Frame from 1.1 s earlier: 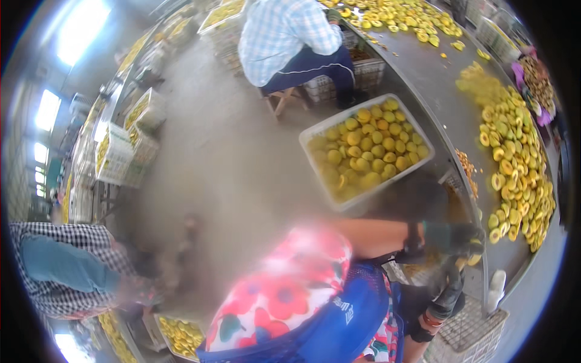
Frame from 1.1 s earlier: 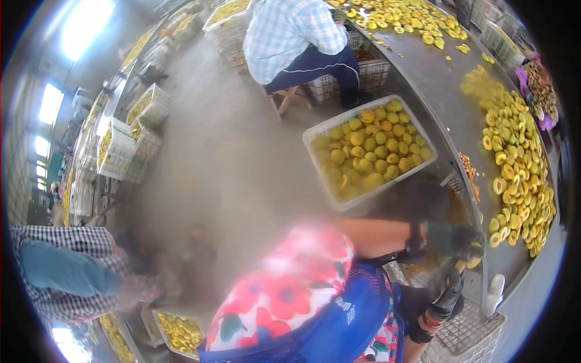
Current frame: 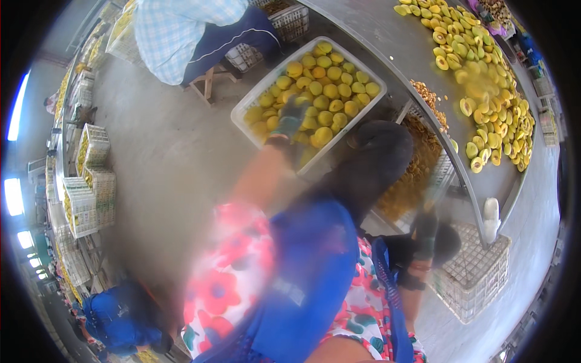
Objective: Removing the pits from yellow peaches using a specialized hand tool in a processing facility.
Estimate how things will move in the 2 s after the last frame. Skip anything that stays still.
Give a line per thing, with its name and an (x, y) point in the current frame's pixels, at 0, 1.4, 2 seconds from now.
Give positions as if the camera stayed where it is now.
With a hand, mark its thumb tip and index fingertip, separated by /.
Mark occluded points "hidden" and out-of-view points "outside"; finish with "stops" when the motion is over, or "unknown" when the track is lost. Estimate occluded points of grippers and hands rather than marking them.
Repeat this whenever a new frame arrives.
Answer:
metal pitting tool: (432, 200) (423, 203) (423, 218)
left hand: (307, 100)/(295, 94) (443, 94)/(439, 79) (460, 133)/(469, 118)
right hand: (421, 207)/(420, 204) (414, 215)/(418, 204) (410, 219)/(418, 211)

